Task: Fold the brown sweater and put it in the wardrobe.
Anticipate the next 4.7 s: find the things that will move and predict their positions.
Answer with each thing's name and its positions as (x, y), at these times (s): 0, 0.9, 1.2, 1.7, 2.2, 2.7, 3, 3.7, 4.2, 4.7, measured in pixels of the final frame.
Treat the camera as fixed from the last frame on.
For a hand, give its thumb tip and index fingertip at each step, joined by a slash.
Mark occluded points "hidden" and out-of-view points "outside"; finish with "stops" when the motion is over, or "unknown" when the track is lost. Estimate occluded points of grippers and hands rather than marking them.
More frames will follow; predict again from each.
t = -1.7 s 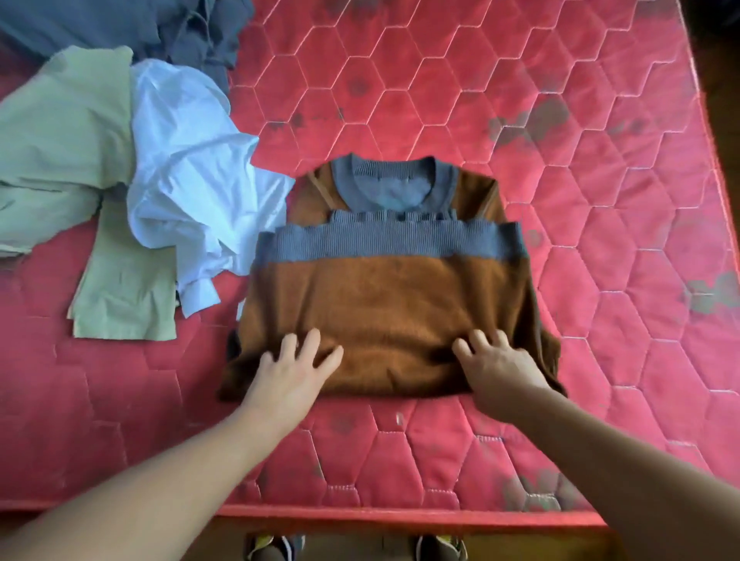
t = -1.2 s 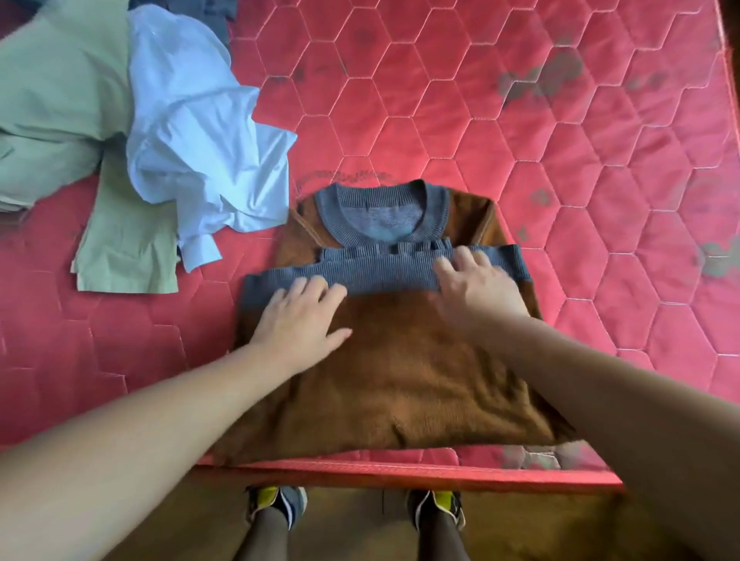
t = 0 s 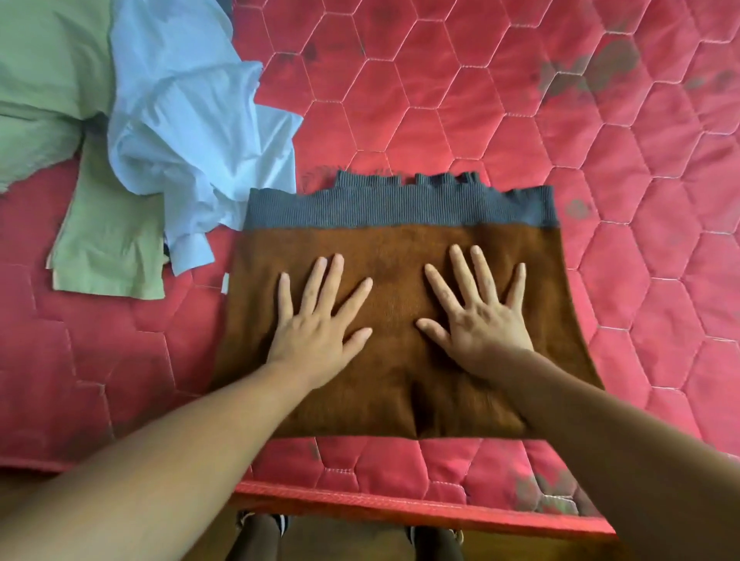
brown sweater with grey trim: (399, 315) (401, 312) (403, 319) (491, 304) (481, 304) (433, 313) (396, 302) (401, 313) (217, 393) hidden
left hand: (362, 329)/(359, 281) (285, 352)/(229, 314) (286, 359)/(265, 316) (568, 359)/(529, 305) (478, 368)/(476, 313) (365, 288)/(375, 237) (358, 300)/(350, 248) (313, 316)/(301, 306) outside unknown
right hand: (423, 317)/(436, 267) (425, 373)/(438, 310) (421, 372)/(428, 310) (589, 334)/(584, 332) (506, 349)/(537, 299) (440, 392)/(467, 383) (422, 299)/(439, 256) (470, 275)/(473, 276) (361, 358)/(340, 307) unknown

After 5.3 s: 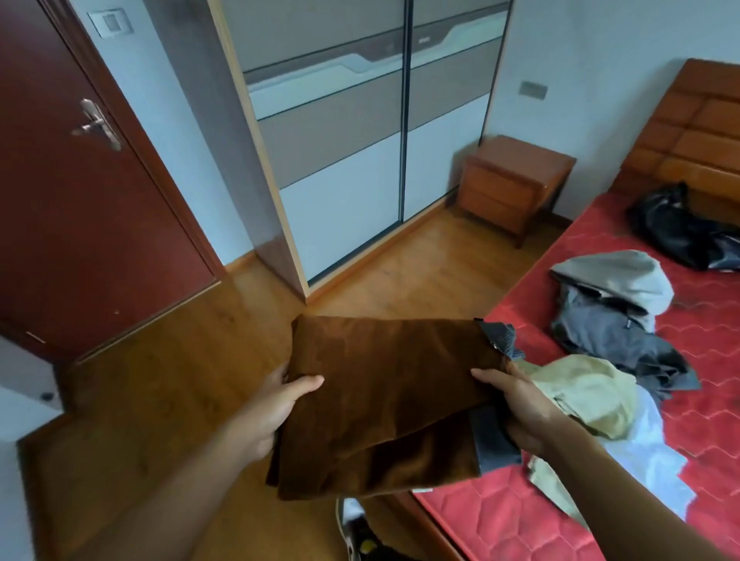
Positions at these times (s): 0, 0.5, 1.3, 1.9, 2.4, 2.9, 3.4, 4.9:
brown sweater with grey trim: (391, 403) (320, 211) (401, 135) (524, 122) (590, 138) (624, 194) (622, 227) (653, 88)
left hand: (325, 377)/(318, 364) (285, 214)/(286, 217) (394, 136)/(397, 145) (513, 118)/(508, 124) (580, 134)/(578, 139) (609, 186)/(607, 186) (602, 229)/(624, 217) (610, 59)/(603, 62)
right hand: (469, 374)/(465, 356) (386, 227)/(394, 226) (448, 174)/(461, 176) (552, 165)/(565, 170) (608, 169)/(621, 174) (641, 218)/(652, 222) (629, 243)/(657, 247) (639, 56)/(640, 67)

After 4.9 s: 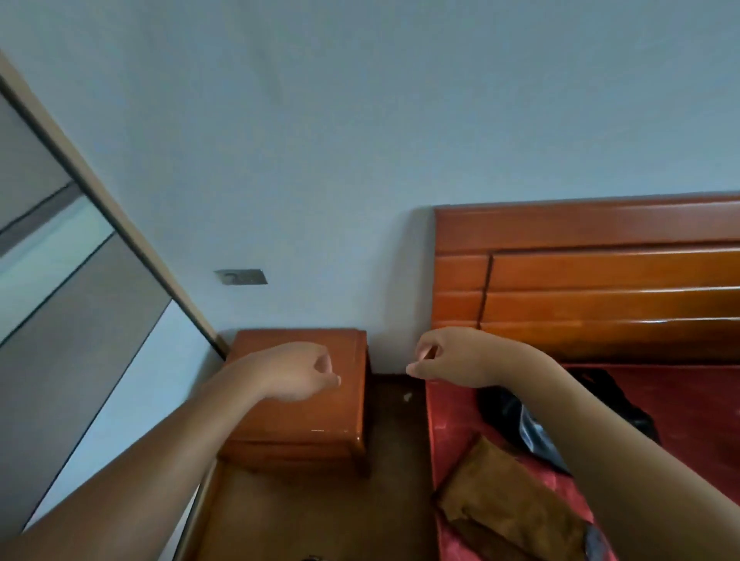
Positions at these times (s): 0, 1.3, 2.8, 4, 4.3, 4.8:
sliding wardrobe door with white handle: (64, 312) (64, 312) outside hidden hidden hidden
left hand: (342, 377)/(330, 379) outside outside unknown
right hand: (406, 366)/(417, 364) (14, 306)/(54, 301) outside outside unknown

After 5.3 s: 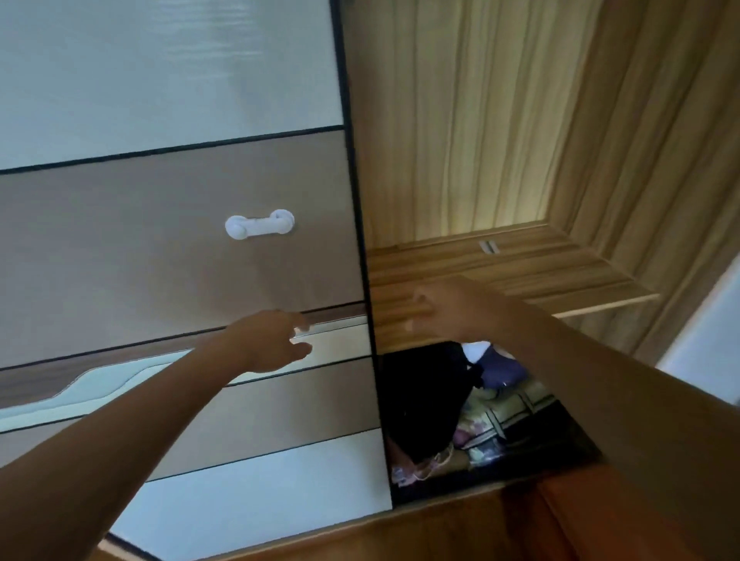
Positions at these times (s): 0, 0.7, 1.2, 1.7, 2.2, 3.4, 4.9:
brown sweater with grey trim: hidden outside outside outside outside (549, 349) (404, 250)
left hand: (311, 344)/(308, 326) outside outside outside outside (501, 316)/(487, 309) (383, 261)/(366, 254)

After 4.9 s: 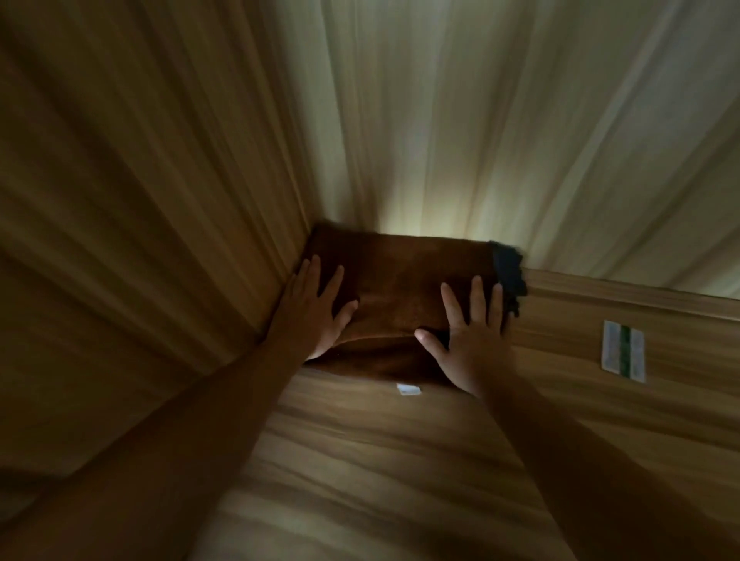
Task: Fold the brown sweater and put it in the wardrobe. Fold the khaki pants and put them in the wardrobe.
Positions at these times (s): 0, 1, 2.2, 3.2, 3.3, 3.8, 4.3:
brown sweater with grey trim: (399, 303) (340, 404) hidden hidden hidden hidden hidden
left hand: (353, 302)/(336, 265) outside/(283, 529) unknown
right hand: (420, 329)/(447, 284) outside/(360, 554) unknown

